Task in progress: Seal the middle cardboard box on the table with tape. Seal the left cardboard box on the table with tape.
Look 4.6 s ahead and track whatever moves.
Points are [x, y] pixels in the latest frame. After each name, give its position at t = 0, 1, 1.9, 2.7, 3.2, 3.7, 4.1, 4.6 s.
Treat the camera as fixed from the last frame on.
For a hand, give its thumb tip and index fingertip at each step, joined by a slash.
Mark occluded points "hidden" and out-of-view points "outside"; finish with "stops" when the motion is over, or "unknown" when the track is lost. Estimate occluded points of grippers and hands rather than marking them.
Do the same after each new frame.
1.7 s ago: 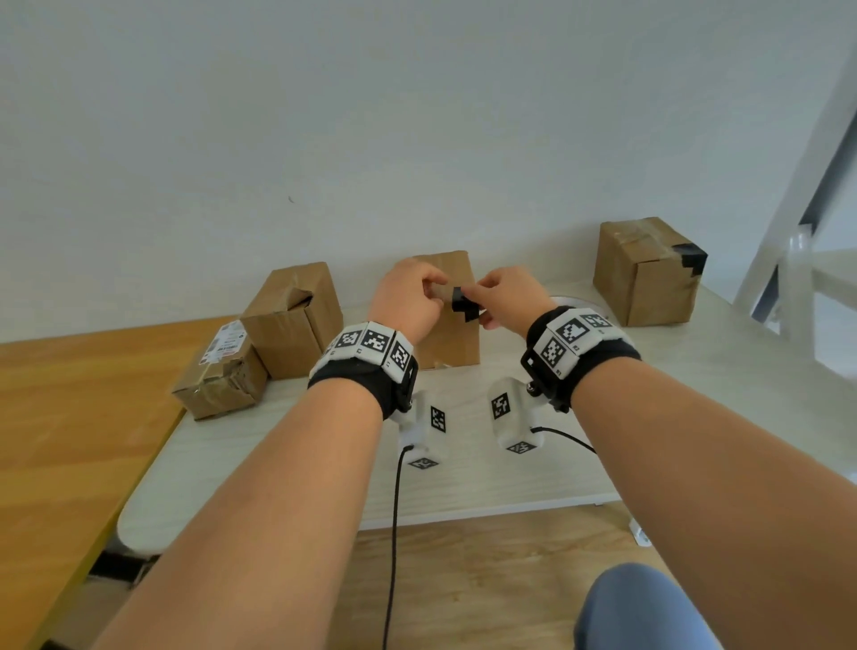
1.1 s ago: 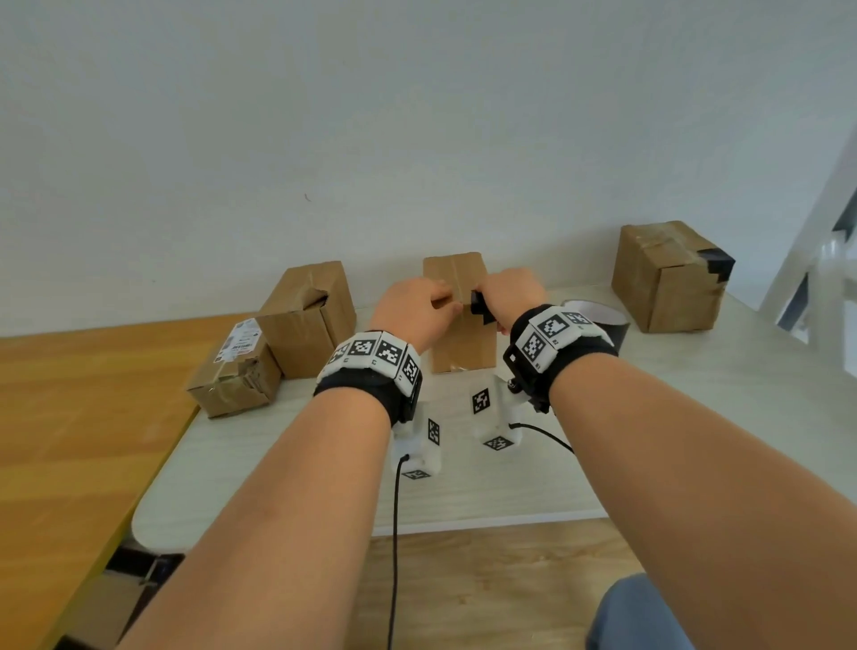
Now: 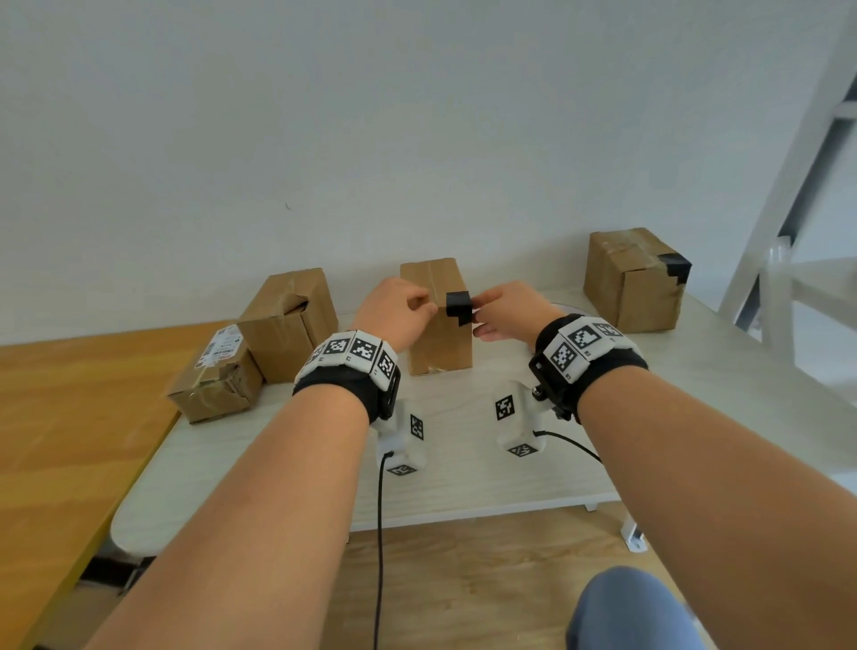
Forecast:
brown cardboard box with white side label: [437, 318] [540, 218] [622, 247] [617, 273] [609, 280] stops
brown cardboard box with torn corner: [289, 323] [289, 323] [289, 323] [289, 323] [289, 323] [289, 323] [306, 322] [307, 324]
left hand: [433, 297]/[422, 312] [530, 207]/[521, 216] [621, 225]/[598, 242] [616, 268]/[595, 267] [550, 257]/[537, 248] [382, 277]/[372, 266] [274, 309]/[270, 293] [274, 322]/[275, 314]
right hand: [474, 317]/[467, 312] [585, 197]/[574, 203] [678, 219]/[658, 237] [655, 257]/[644, 250] [620, 254]/[609, 245] [479, 267]/[469, 251] [370, 298]/[365, 280] [320, 316]/[326, 328]

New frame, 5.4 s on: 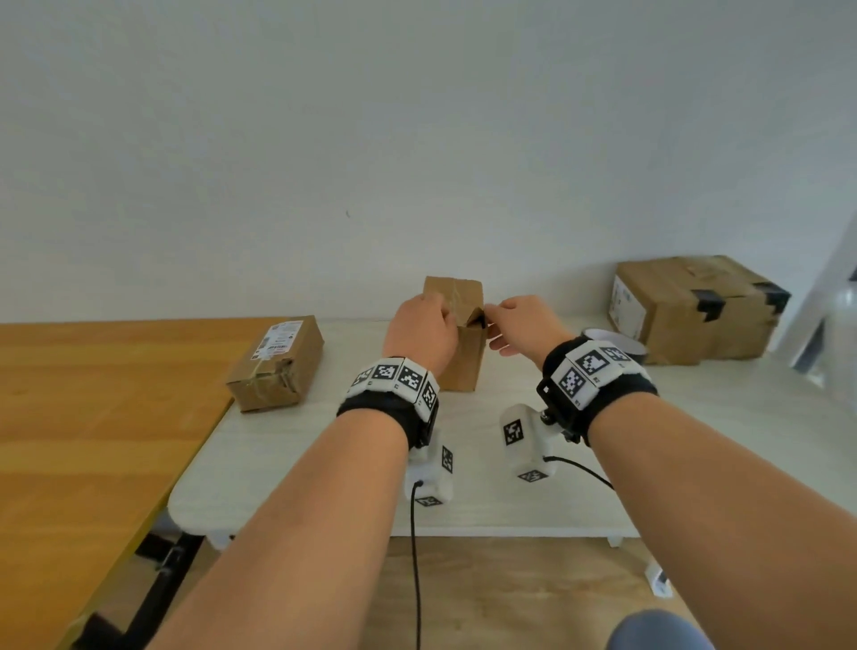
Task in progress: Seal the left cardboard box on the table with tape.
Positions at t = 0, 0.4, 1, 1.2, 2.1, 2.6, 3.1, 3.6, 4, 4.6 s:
brown cardboard box with torn corner: [457, 334] [450, 337] [453, 336] [453, 335] [452, 315] [457, 312] [446, 310] [433, 317] stops
roll of black tape: [621, 346] [621, 346] [621, 346] [621, 346] [602, 347] [591, 347] [557, 318] [519, 306] stops
left hand: [446, 308]/[446, 316] [440, 310]/[439, 322] [444, 310]/[441, 321] [444, 309]/[442, 321] [483, 315]/[484, 327] [473, 319]/[482, 325] [460, 305]/[471, 307] [507, 295]/[501, 300] [499, 287]/[500, 294] [502, 295]/[508, 288]
right hand: [487, 306]/[484, 326] [459, 303]/[465, 328] [466, 326]/[466, 328] [473, 321]/[475, 325] [573, 334]/[563, 326] [603, 355]/[591, 358] [588, 328]/[562, 307] [548, 324]/[528, 311] [549, 324]/[530, 314] [541, 323]/[522, 303]

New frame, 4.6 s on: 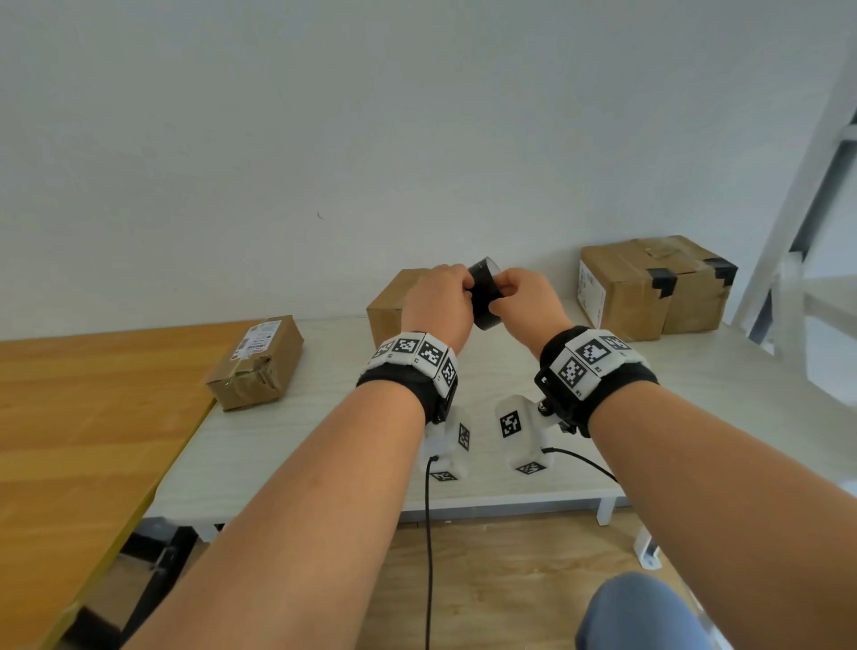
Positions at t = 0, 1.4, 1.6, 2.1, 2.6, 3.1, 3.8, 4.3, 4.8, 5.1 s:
roll of black tape: [485, 293] [480, 310] [484, 315] [488, 311] [484, 298] [487, 302] [484, 313] [483, 323] [468, 307] [464, 317]
left hand: [463, 283]/[470, 277] [459, 294]/[459, 283] [461, 296]/[460, 290] [455, 280]/[463, 271] [447, 278]/[447, 234] [460, 278]/[461, 276] [458, 288]/[452, 299] [437, 284]/[428, 293] [413, 269]/[403, 284] [414, 277]/[414, 289]
right hand: [501, 308]/[484, 289] [491, 322]/[476, 308] [495, 322]/[480, 312] [492, 306]/[485, 302] [496, 291]/[488, 287] [495, 297]/[488, 292] [490, 301]/[487, 300] [475, 282]/[487, 298] [444, 263]/[467, 282] [447, 285]/[468, 291]

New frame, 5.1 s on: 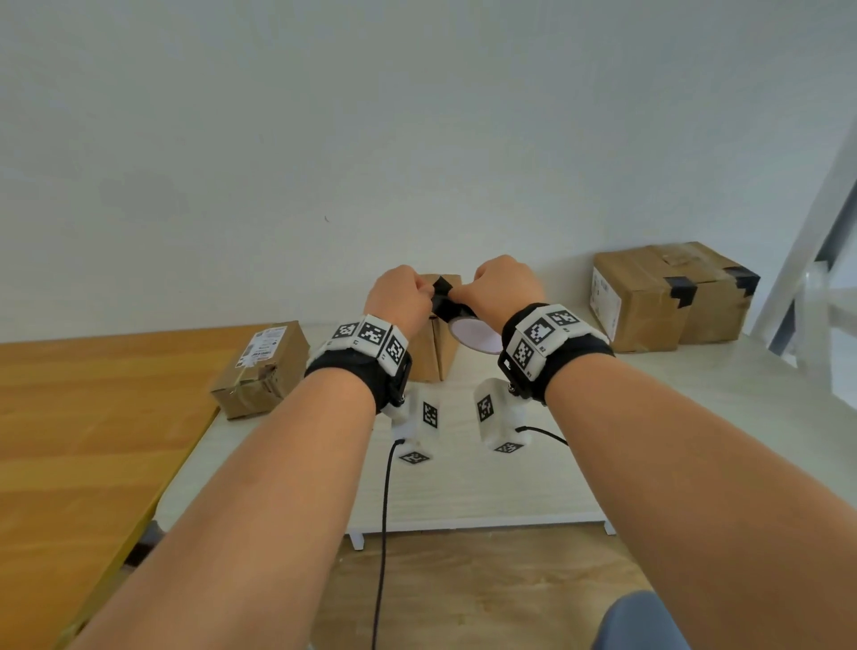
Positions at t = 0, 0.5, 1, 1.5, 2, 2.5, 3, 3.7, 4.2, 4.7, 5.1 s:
roll of black tape: [477, 327] [471, 323] [472, 328] [476, 336] [480, 343] [478, 348] [470, 352] [473, 349] [469, 352] [495, 342] [495, 342]
left hand: [425, 285]/[425, 297] [407, 289]/[401, 301] [407, 305]/[397, 308] [412, 314]/[401, 311] [423, 310]/[445, 303] [422, 323]/[448, 323] [421, 322]/[442, 322] [422, 304]/[440, 303] [424, 308]/[436, 321] [437, 307]/[452, 316] [450, 308]/[461, 310]
right hand: [458, 293]/[481, 299] [448, 285]/[477, 298] [446, 303]/[472, 306] [450, 311]/[476, 313] [453, 315]/[481, 322] [460, 310]/[488, 325] [448, 322]/[477, 325] [451, 317]/[469, 328] [448, 324]/[461, 331] [512, 308]/[511, 313] [566, 359]/[582, 361]

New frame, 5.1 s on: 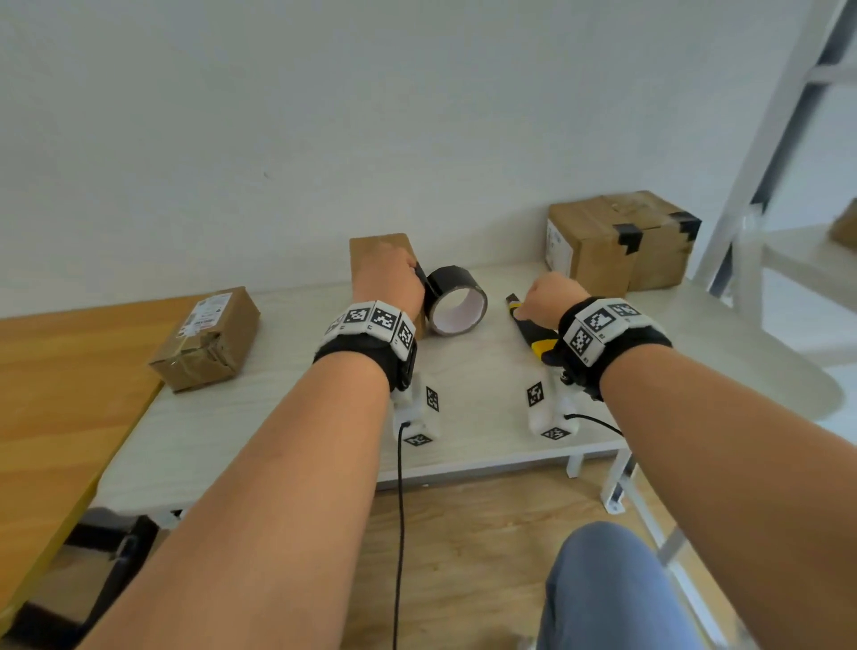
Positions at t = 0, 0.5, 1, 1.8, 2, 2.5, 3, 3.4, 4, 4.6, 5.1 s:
brown cardboard box with torn corner: [387, 285] [383, 283] [369, 273] [366, 274] [366, 274] [369, 272] [370, 274] [368, 274] [368, 280] [368, 284] [355, 293]
roll of black tape: [455, 302] [455, 302] [455, 302] [455, 302] [455, 302] [455, 302] [455, 302] [455, 302] [455, 302] [455, 302] [422, 295]
black and yellow utility knife: [533, 332] [516, 298] [457, 274] [438, 276] [437, 275] [446, 278] [458, 285] [454, 292] [470, 268] [494, 343] hidden
left hand: [400, 263]/[413, 266] [393, 259]/[407, 260] [391, 265]/[397, 274] [389, 258]/[398, 267] [390, 255]/[397, 267] [390, 257]/[396, 269] [382, 261]/[394, 268] [378, 261]/[388, 266] [372, 271]/[392, 269] [361, 278]/[391, 258] [356, 280]/[383, 268]
right hand: [520, 310]/[535, 312] [517, 295]/[531, 317] [453, 267]/[445, 255] [430, 265]/[431, 274] [426, 266]/[426, 270] [441, 272]/[442, 279] [455, 279]/[452, 280] [448, 285]/[449, 285] [475, 260]/[462, 260] [482, 326]/[490, 332] [446, 277]/[434, 271]

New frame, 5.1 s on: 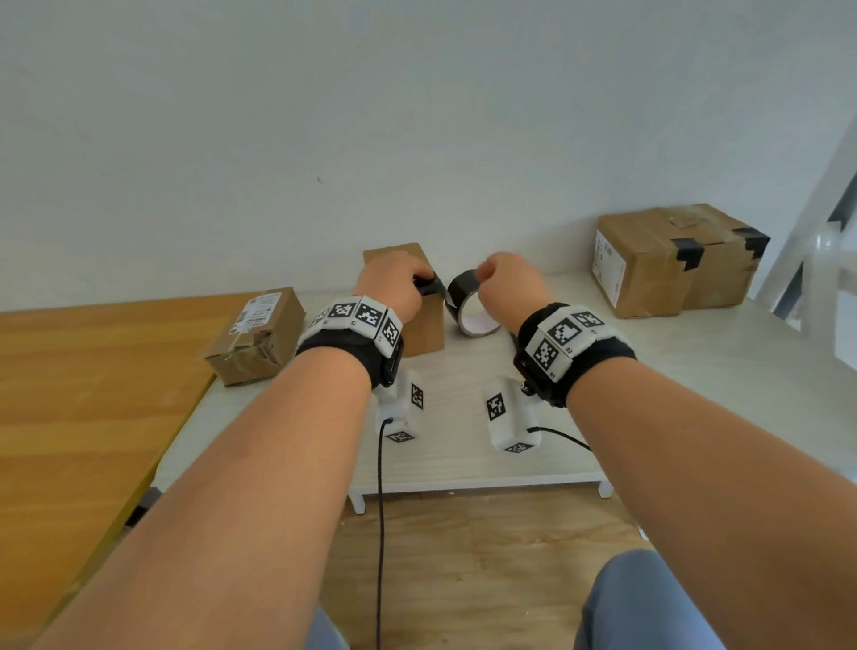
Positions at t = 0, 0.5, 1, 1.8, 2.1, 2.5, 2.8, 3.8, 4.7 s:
roll of black tape: [474, 304] [476, 323] stops
cut strip of black tape: [430, 285] [429, 293] [429, 294] [429, 296] [428, 296] [422, 296] stops
left hand: [406, 286]/[432, 274] [402, 297]/[427, 277] [400, 294]/[426, 280] [424, 281]/[424, 284] [425, 284]/[422, 287] [419, 284]/[417, 285] [416, 284]/[415, 285] [420, 291]/[420, 287] [402, 302]/[417, 284]
right hand: [496, 286]/[482, 280] [462, 297]/[437, 296] [454, 307]/[435, 308] [438, 304]/[440, 304] [434, 305]/[436, 305] [423, 305]/[430, 306] [421, 311]/[428, 304] [421, 290]/[431, 304] [425, 300]/[432, 307]

